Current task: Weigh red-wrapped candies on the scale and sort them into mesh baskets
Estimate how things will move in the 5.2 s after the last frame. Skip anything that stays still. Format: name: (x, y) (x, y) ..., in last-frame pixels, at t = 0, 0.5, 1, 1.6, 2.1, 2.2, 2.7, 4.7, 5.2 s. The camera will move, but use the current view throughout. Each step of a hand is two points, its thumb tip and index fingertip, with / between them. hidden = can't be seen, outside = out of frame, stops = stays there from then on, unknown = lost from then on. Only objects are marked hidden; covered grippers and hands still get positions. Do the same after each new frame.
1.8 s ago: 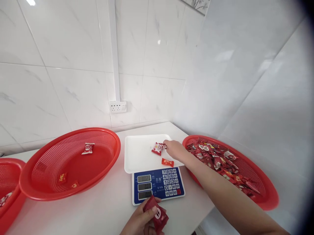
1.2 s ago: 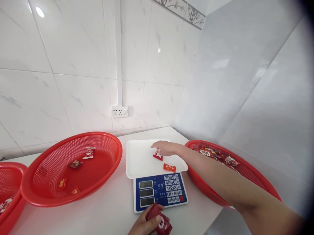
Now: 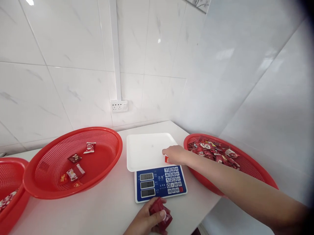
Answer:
flat orange-red candy: (167, 159) (86, 158) stops
crimson candy with round white logo: (161, 215) (160, 211) (161, 205) (165, 212) (167, 215) (167, 217) (166, 216) (159, 156) (159, 156)
left hand: (164, 211)/(164, 202) (164, 214)/(160, 200) (161, 203)/(161, 204) (164, 208)/(164, 219) (168, 218)/(167, 229) (170, 223)/(169, 232) (168, 218)/(169, 222) unknown
right hand: (170, 162)/(164, 159) (146, 149)/(141, 140) (163, 193)/(168, 203) (173, 208)/(177, 222) (179, 221)/(181, 234) (180, 222)/(181, 234) (178, 220)/(177, 230) (207, 166)/(201, 149) (208, 165)/(203, 156)

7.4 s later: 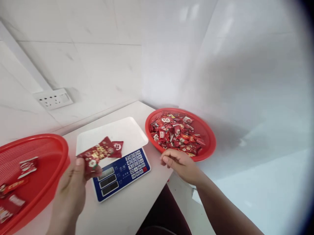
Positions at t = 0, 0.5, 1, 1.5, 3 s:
dark red packet with gold pattern: (96, 155) (101, 146) stops
left hand: (82, 157)/(92, 162) (137, 174)/(144, 186) (148, 185)/(152, 191) (147, 185)/(150, 189) (135, 174)/(139, 169)
right hand: (163, 157)/(160, 163) (176, 146)/(173, 134) (179, 130)/(176, 127) (179, 124)/(175, 118) (143, 178)/(142, 176)

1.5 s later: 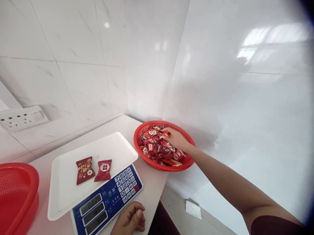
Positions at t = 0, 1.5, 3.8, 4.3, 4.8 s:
red packet with gold lettering: hidden (134, 191) hidden hidden (132, 229)
left hand: (141, 208)/(145, 212) (129, 197)/(131, 190) unknown
right hand: (165, 136)/(161, 131) (137, 200)/(135, 197) (173, 140)/(170, 134) (169, 133)/(167, 129) (128, 140)/(127, 134)

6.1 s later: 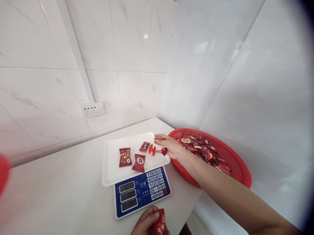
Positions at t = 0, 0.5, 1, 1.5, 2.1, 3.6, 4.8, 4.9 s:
red packet with gold lettering: (160, 224) (161, 227) (166, 230) (166, 228) (167, 230) hidden hidden hidden
small orange candy: (151, 149) (146, 153) stops
narrow red candy with pale label: (163, 151) (165, 156) (181, 213) (174, 192) (166, 170) (153, 156) stops
left hand: (159, 211)/(158, 217) (159, 211)/(158, 216) (162, 215)/(159, 220) (164, 218)/(165, 223) (165, 217)/(162, 226) (156, 206)/(160, 219) (159, 208)/(159, 217) (159, 208)/(159, 216)
right hand: (155, 142)/(155, 136) (155, 147)/(155, 142) (173, 219)/(176, 222) (166, 215)/(178, 233) (163, 169)/(163, 159) (160, 161)/(155, 156) (173, 195)/(178, 208) (173, 196)/(178, 208)

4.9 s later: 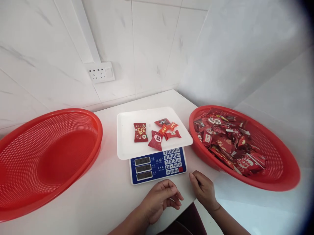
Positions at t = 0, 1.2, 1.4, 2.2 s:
left hand: (178, 188)/(176, 193) (185, 199)/(181, 202) stops

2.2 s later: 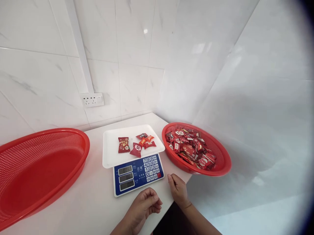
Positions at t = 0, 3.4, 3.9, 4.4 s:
crimson candy with round white logo: (137, 149) (126, 147) (118, 149) (111, 149)
dark red packet with gold pattern: (124, 145) (125, 138) (123, 141) (117, 142)
left hand: (160, 195)/(157, 199) (131, 146)/(128, 136) (122, 150)/(128, 140) (136, 145)/(141, 143)

